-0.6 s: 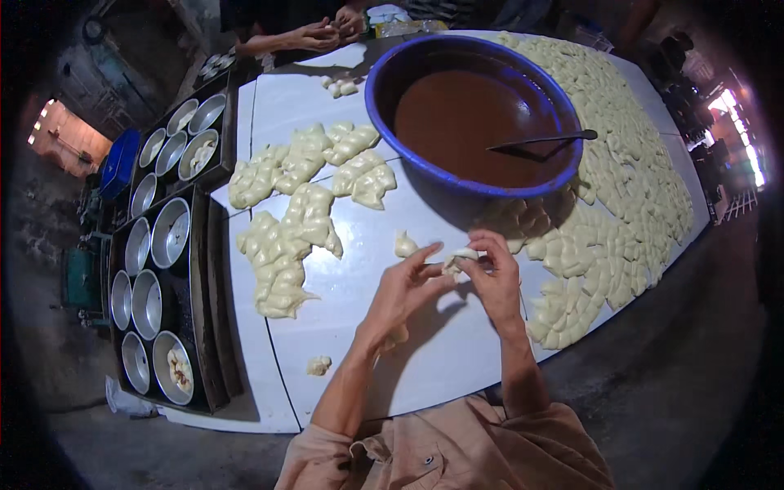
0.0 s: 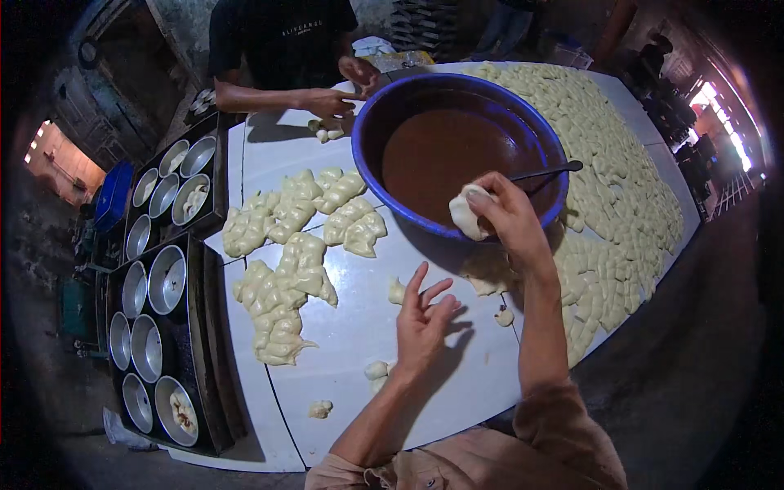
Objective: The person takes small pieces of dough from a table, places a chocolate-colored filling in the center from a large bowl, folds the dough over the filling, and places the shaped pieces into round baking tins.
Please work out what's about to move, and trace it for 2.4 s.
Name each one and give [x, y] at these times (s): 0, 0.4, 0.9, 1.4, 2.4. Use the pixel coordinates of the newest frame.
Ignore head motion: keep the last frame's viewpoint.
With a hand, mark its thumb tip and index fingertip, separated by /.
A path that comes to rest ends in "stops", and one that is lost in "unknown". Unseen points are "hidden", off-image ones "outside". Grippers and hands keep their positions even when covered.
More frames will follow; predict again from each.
small piece of pale dough: [469, 212] [463, 207] [412, 297] [384, 323] [363, 344]
left hand: [451, 293]/[430, 265] [416, 294]/[418, 282] [392, 296]/[406, 288] [371, 313]/[374, 299] [350, 335]/[360, 333]
right hand: [480, 192]/[474, 192] [460, 204]/[463, 209] [425, 287]/[417, 274] [383, 317]/[380, 312] [369, 345]/[366, 330]

